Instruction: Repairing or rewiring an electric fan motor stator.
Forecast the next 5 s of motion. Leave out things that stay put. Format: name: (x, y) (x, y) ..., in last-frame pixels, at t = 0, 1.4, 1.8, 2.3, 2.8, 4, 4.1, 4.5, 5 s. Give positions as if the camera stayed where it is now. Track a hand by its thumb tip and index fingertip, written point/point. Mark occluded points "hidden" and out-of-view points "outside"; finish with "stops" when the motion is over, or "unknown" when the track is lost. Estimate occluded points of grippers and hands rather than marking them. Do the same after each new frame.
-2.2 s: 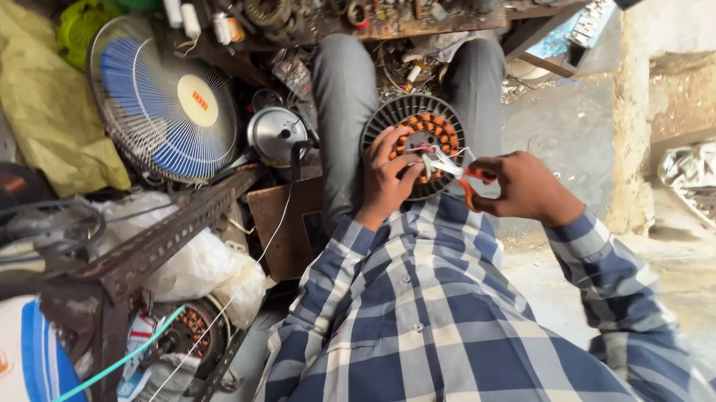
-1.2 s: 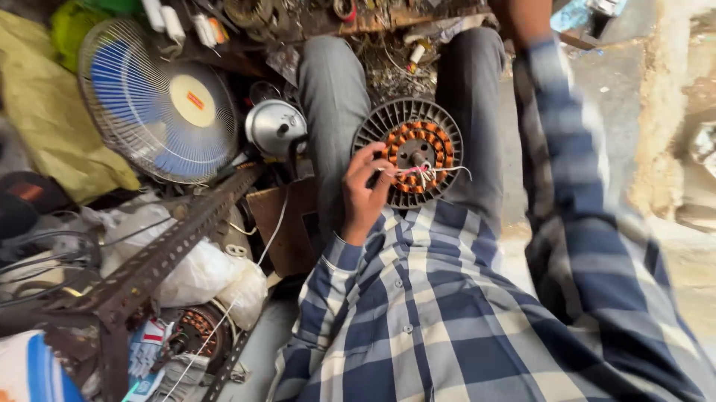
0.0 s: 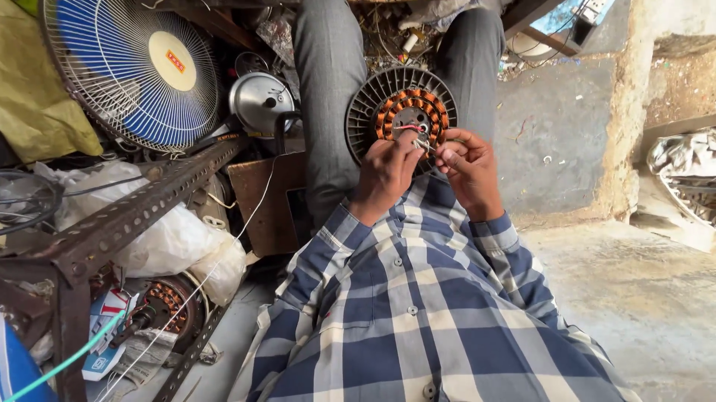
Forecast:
white tying string: (427, 147) (423, 153) (427, 148) (422, 159) (424, 157) (413, 145) (411, 144) (419, 150) (417, 148)
left hand: (420, 148)/(415, 132) (421, 161)/(424, 139) (421, 161)/(432, 146) (419, 160)/(412, 155) (424, 161)/(420, 156) (387, 152)/(379, 156) (386, 155)/(378, 157) (402, 156)/(405, 147) (411, 162)/(410, 133)
right hand: (447, 151)/(448, 144) (430, 158)/(429, 156) (433, 152)/(433, 150) (433, 160)/(433, 159) (431, 160)/(431, 157) (450, 125)/(446, 128) (456, 138)/(441, 135) (448, 156)/(446, 153) (415, 160)/(421, 148)

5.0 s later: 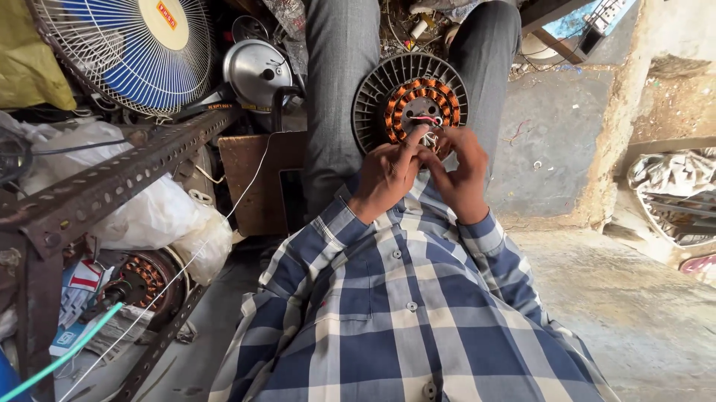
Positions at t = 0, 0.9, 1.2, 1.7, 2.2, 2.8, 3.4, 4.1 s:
left hand: (421, 155)/(425, 124) (429, 168)/(441, 161) (422, 164)/(434, 153) (434, 157)/(429, 150) (413, 149)/(406, 153) (405, 144)/(394, 154) (360, 140)/(352, 140) (432, 159)/(427, 156)
right hand: (426, 153)/(435, 141) (440, 156)/(436, 161) (449, 147)/(443, 153) (443, 147)/(440, 153) (447, 142)/(450, 135) (465, 112)/(471, 104) (473, 137)/(476, 130) (441, 150)/(442, 148)

